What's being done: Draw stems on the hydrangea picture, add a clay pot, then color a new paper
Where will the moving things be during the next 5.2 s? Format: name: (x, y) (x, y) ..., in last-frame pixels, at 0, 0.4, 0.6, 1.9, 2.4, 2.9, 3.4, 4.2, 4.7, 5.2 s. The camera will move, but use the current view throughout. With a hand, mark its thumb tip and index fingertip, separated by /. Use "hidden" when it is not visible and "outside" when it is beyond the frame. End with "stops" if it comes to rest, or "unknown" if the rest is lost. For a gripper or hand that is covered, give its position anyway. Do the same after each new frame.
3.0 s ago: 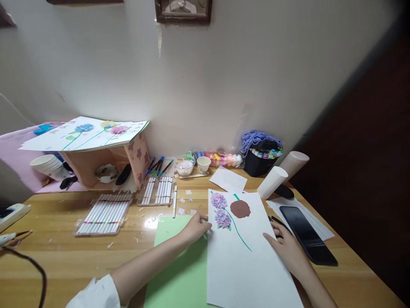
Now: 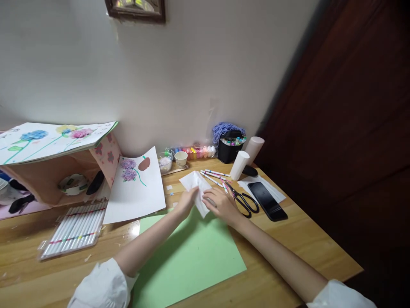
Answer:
white tissue sheet: (197, 190) (193, 229) (195, 224) stops
white marker with blue band: hidden (229, 195) (227, 191) (221, 200) (216, 214) (217, 210) (193, 207) (192, 208) (196, 205) (197, 213)
right hand: (207, 198)/(204, 198) (233, 203)/(232, 202) (230, 195)/(229, 196) (219, 198)/(218, 204) (207, 212)/(206, 219) (211, 209)/(210, 208) (189, 208)/(188, 206) (189, 210)/(185, 206) (192, 206)/(191, 206) (192, 214)/(192, 216)

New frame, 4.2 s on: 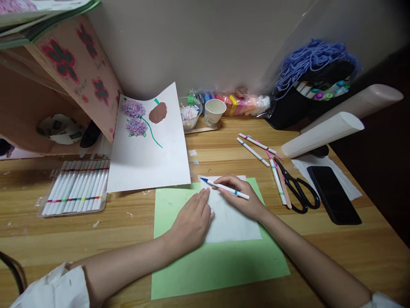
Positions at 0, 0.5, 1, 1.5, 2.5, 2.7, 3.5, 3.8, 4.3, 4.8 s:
white marker with blue band: (225, 188) (235, 187) (237, 200) (246, 194) (252, 221) (265, 238) (226, 188) (227, 188) (228, 187) (235, 177)
left hand: (212, 214)/(210, 212) (210, 209)/(209, 209) (210, 207)/(208, 209) (208, 206)/(205, 190) (226, 227)/(219, 232) (229, 250)/(218, 265) (208, 212)/(202, 210) stops
right hand: (221, 189)/(215, 183) (229, 187)/(225, 185) (231, 203)/(228, 202) (236, 197)/(228, 189) (231, 218)/(226, 191) (244, 224)/(226, 216) (220, 187)/(214, 183) (220, 188)/(215, 184) (221, 188)/(216, 184) (224, 174)/(216, 171)

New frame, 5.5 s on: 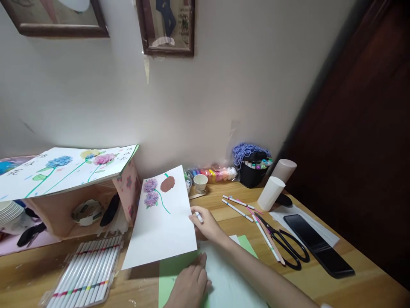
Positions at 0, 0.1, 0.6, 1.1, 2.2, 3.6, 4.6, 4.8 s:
hydrangea picture on white paper: (160, 218) (169, 211) (197, 204) (191, 187) (192, 193) stops
white marker with blue band: (199, 216) (212, 218) (227, 234) (191, 205) (216, 239) (172, 272) (139, 274) (139, 265)
left hand: (206, 276)/(205, 277) (206, 277)/(204, 279) (208, 281)/(209, 271) (205, 277)/(212, 274) (190, 250)/(191, 255) (155, 301)/outside (75, 287)/(67, 278) (74, 294)/(64, 290)
right hand: (189, 217)/(187, 217) (198, 215)/(196, 213) (213, 223)/(216, 218) (182, 201)/(188, 202) (217, 231)/(211, 240) (169, 265)/(167, 280) (165, 266)/(144, 286) (159, 260)/(139, 276)

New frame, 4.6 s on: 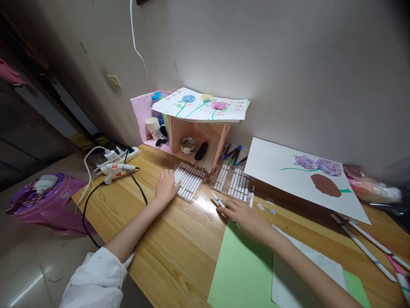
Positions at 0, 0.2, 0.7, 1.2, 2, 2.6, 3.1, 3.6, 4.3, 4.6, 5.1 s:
white marker with blue band: (219, 203) (219, 198) (213, 202) (233, 203) stops
left hand: (179, 180)/(176, 173) (177, 183)/(173, 177) (182, 193)/(184, 190) (179, 180)/(184, 176) (180, 147)/(177, 143) (195, 200)/(199, 193) outside outside (186, 187)/(183, 182) (187, 185)/(184, 179) unknown
right hand: (237, 213)/(218, 212) (233, 205)/(215, 203) (222, 209)/(212, 210) (201, 207)/(189, 197) outside (210, 181)/(204, 182) (216, 164)/(215, 168) (228, 189)/(227, 187) (196, 184)/(194, 186) (198, 184)/(196, 185) (207, 186)/(205, 189)

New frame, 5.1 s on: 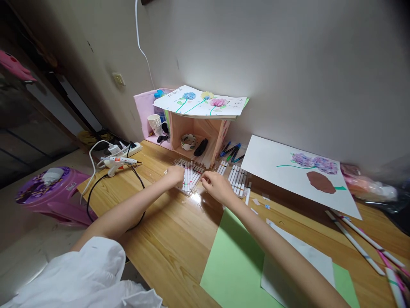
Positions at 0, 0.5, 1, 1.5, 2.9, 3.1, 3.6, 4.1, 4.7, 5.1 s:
white marker with light blue tip: hidden hidden (197, 181) outside (306, 248) (312, 256) (310, 265) (285, 259) (177, 172) (181, 175)
right hand: (204, 179)/(202, 182) (209, 179)/(208, 183) (214, 223)/(210, 218) outside (301, 246)/(293, 236) (305, 252)/(296, 244) (306, 265)/(296, 260) (274, 257)/(268, 255) (236, 201)/(235, 199) (236, 199)/(236, 201)

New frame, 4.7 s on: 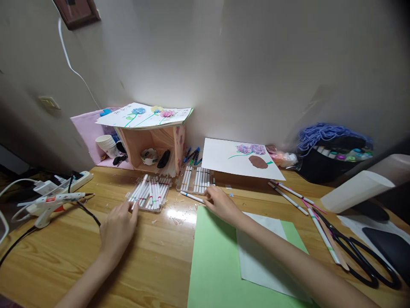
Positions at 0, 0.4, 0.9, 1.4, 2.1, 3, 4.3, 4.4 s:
black and blue brush pen: hidden hidden (189, 156) (189, 153) (329, 288) (271, 219) (271, 224) (274, 221)
left hand: (139, 205)/(136, 209) (149, 198)/(144, 196) (192, 169)/(188, 164) (185, 164)/(182, 165) (284, 290)/(252, 293) (242, 241)/(239, 239) (245, 250)/(239, 242) (245, 250)/(238, 242)
right hand: (205, 201)/(204, 200) (205, 199)/(206, 201) (210, 201)/(211, 203) (211, 206)/(210, 205) (304, 275)/(281, 267) (256, 214)/(253, 212) (256, 219)/(252, 217) (258, 217)/(255, 214)

